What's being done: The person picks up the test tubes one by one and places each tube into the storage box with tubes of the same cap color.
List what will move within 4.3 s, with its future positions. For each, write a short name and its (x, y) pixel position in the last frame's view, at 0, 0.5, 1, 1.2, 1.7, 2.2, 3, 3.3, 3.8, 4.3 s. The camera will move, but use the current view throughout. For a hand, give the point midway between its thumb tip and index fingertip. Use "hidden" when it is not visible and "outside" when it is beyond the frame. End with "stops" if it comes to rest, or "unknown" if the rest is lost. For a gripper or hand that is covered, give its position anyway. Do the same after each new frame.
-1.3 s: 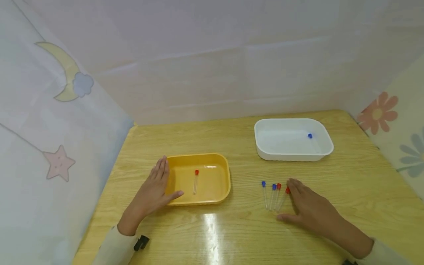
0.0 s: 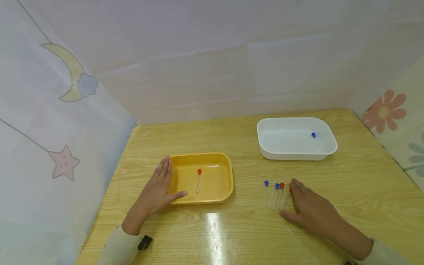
red-capped test tube: (286, 199) (288, 198) (282, 193) (280, 189) (270, 183) (256, 182) (238, 179) (234, 176) (224, 174) (217, 175)
right hand: (290, 200) (291, 200) (286, 194) (284, 190) (274, 184) (260, 183) (241, 179) (237, 176) (228, 175) (221, 177)

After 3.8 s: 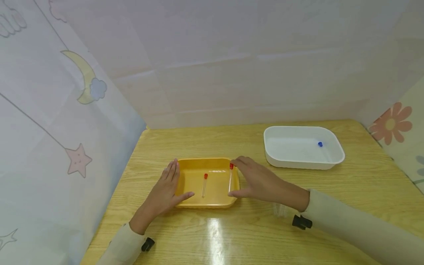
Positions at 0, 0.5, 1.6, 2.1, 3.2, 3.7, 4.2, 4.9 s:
red-capped test tube: (231, 178) (223, 179) (214, 181) (212, 184) (210, 186) stops
right hand: (234, 179) (228, 180) (219, 182) (216, 186) (214, 190) (214, 191) (212, 188) (214, 185)

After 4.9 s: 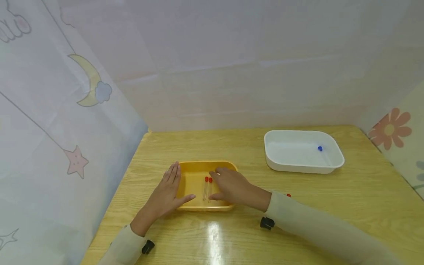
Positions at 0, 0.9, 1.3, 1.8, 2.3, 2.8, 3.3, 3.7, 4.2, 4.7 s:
right hand: (214, 188) (223, 189) (227, 191) (233, 194) (241, 195) (252, 198) (259, 201) (266, 203) (273, 203) (280, 204)

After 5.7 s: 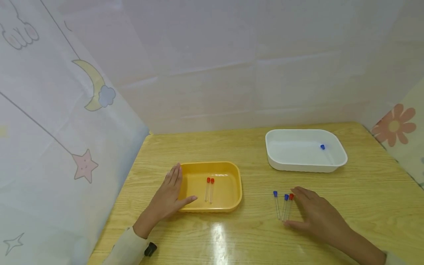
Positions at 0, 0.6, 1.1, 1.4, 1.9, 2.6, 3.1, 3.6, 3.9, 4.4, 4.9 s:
red-capped test tube: (290, 207) (290, 207) (290, 207) (290, 208) (290, 208) (290, 205) (285, 202) (275, 198) (269, 196) (260, 192) (249, 191)
right hand: (292, 208) (293, 209) (293, 210) (292, 210) (292, 209) (292, 206) (289, 204) (279, 199) (274, 196) (264, 194) (251, 192)

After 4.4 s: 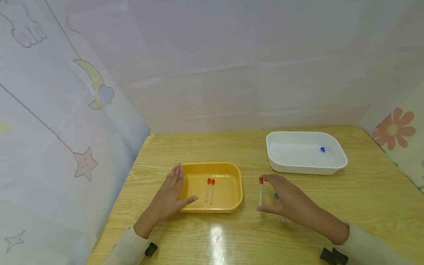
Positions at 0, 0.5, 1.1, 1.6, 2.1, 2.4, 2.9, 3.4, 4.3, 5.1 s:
red-capped test tube: (261, 193) (250, 191) (240, 192) (233, 191) (228, 189) (226, 189) (223, 188) (219, 188) (217, 190) (216, 192)
right hand: (265, 194) (252, 192) (241, 193) (235, 192) (231, 190) (228, 190) (226, 189) (222, 190) (220, 195) (220, 197)

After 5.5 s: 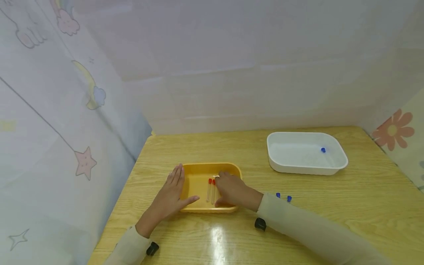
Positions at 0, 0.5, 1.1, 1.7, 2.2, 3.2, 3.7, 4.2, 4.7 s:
right hand: (221, 198) (220, 195) (215, 188) (221, 180) (230, 174) (251, 167) (263, 166) (272, 166) (283, 163)

